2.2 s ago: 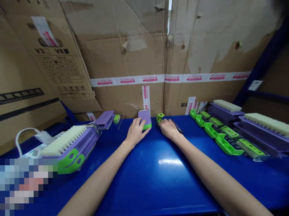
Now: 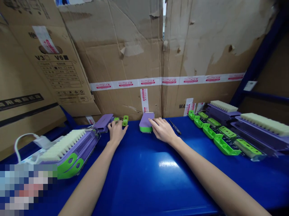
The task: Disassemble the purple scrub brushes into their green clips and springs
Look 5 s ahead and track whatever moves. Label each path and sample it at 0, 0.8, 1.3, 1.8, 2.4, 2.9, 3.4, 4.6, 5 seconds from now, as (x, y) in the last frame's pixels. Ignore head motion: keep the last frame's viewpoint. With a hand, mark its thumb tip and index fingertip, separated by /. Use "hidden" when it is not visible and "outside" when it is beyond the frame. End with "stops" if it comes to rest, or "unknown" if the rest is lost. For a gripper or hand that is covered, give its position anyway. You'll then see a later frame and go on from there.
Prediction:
purple scrub brush body: (147, 122) (147, 122) (147, 122) (147, 122) (147, 122) (145, 120) (146, 123) (142, 125) (141, 125)
left hand: (127, 124)/(124, 123) (126, 123)/(120, 121) (126, 123)/(119, 121) (127, 124)/(120, 122) (126, 122)/(122, 119) (150, 131)/(146, 122) (138, 129)/(144, 126) (145, 131)/(143, 122) (147, 132)/(143, 121)
right hand: (153, 127)/(149, 119) (152, 129)/(148, 121) (151, 129)/(147, 121) (151, 129)/(148, 122) (152, 128)/(148, 121) (155, 131)/(147, 121) (157, 130)/(157, 113) (157, 131)/(159, 117) (156, 130)/(160, 116)

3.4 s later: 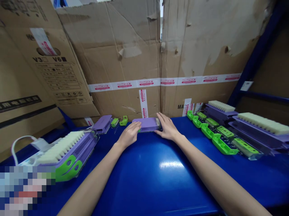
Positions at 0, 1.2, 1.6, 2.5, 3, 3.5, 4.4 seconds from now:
left hand: (137, 130)/(143, 127) (144, 132)/(142, 122) (146, 133)/(142, 122) (145, 131)/(144, 122) (144, 131)/(142, 120) (141, 131)/(138, 118) (143, 132)/(139, 120)
right hand: (156, 131)/(156, 114) (156, 132)/(158, 117) (155, 130)/(159, 116) (159, 134)/(161, 118) (163, 133)/(165, 118) (166, 133)/(166, 119) (170, 120)/(167, 117)

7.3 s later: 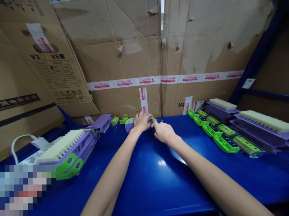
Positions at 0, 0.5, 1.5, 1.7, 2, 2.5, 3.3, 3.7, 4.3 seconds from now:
purple scrub brush body: (138, 124) (137, 124) (138, 124) (137, 124) (137, 124) (136, 124) (135, 124) (144, 124) (143, 123)
cream-colored brush insert: (151, 122) (152, 121) (160, 122) hidden hidden hidden (160, 124) stops
left hand: (151, 120)/(152, 118) (155, 120)/(151, 118) (161, 116)/(157, 117) (159, 117)/(154, 117) (158, 118)/(155, 119) (159, 120)/(156, 119) (148, 125)/(139, 122) (134, 113)/(133, 111) (112, 122)/(112, 119)
right hand: (157, 131)/(153, 119) (175, 123)/(174, 116) (173, 120)/(173, 117) (163, 123)/(164, 116) (156, 131)/(159, 115) (155, 132)/(159, 114) (159, 129)/(163, 114) stops

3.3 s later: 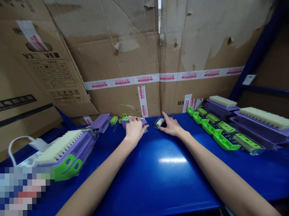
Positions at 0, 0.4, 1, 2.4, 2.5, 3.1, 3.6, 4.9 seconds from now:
purple scrub brush body: (135, 123) (143, 122) stops
left hand: (148, 124)/(138, 121) (133, 112)/(132, 110) (111, 121)/(111, 118) (106, 124)/(107, 121) (106, 124)/(107, 121) (106, 123)/(107, 119) (108, 124)/(108, 120) (139, 122)/(137, 115)

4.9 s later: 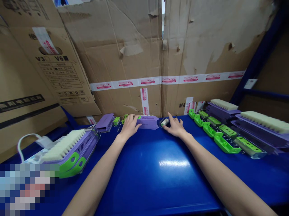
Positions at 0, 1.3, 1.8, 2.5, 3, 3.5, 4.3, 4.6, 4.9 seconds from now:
purple scrub brush body: (146, 122) (148, 124) (149, 127) (149, 124) (154, 121) (153, 121) (153, 121) (153, 123) (155, 124)
green end clip: hidden (138, 131) (139, 131) (140, 131) (139, 124) stops
cream-colored brush insert: (165, 122) (171, 119) (171, 119) (171, 119) (171, 119) (171, 119) (171, 119) (171, 119) hidden
flat green slotted plate: (139, 118) hidden hidden hidden hidden hidden (135, 100) (150, 107) (160, 113)
left hand: (141, 123)/(139, 116) (145, 132)/(140, 115) (146, 132)/(145, 119) (146, 131)/(141, 118) (143, 130)/(142, 121) (141, 126)/(141, 124) (135, 121)/(134, 122) (139, 124)/(138, 124) (144, 126)/(143, 122)
right hand: (164, 125)/(169, 113) (155, 132)/(154, 112) (157, 130)/(152, 115) (156, 129)/(153, 113) (160, 128)/(160, 109) (160, 128)/(160, 110) (154, 126)/(159, 113) (152, 124)/(160, 114) (159, 117)/(160, 109)

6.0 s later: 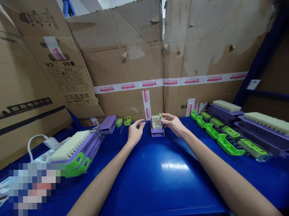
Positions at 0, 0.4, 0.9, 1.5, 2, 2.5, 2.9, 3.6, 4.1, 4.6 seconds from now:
clear plastic tray: hidden hidden (169, 124) (169, 124) (169, 124) (169, 124) (170, 124) (156, 120) (138, 122) hidden
flat green slotted plate: (161, 116) (159, 119) (171, 117) (169, 121) (171, 120) (170, 122) (171, 122) (157, 118) (139, 119) (119, 122)
left hand: (145, 122)/(145, 121) (141, 118)/(143, 124) (140, 122)/(138, 122) (148, 130)/(147, 129) (149, 132)/(147, 128) (149, 131)/(146, 128) (149, 131)/(146, 127) (153, 127)/(149, 119) (140, 122)/(139, 115) (117, 126)/(115, 123)
right hand: (161, 121)/(160, 115) (160, 125)/(159, 114) (169, 120)/(171, 115) (170, 116)/(172, 122) (168, 119)/(170, 114) (168, 123)/(169, 120) (169, 123)/(170, 119) (156, 123)/(159, 109) (149, 130)/(149, 116) (154, 127)/(153, 116)

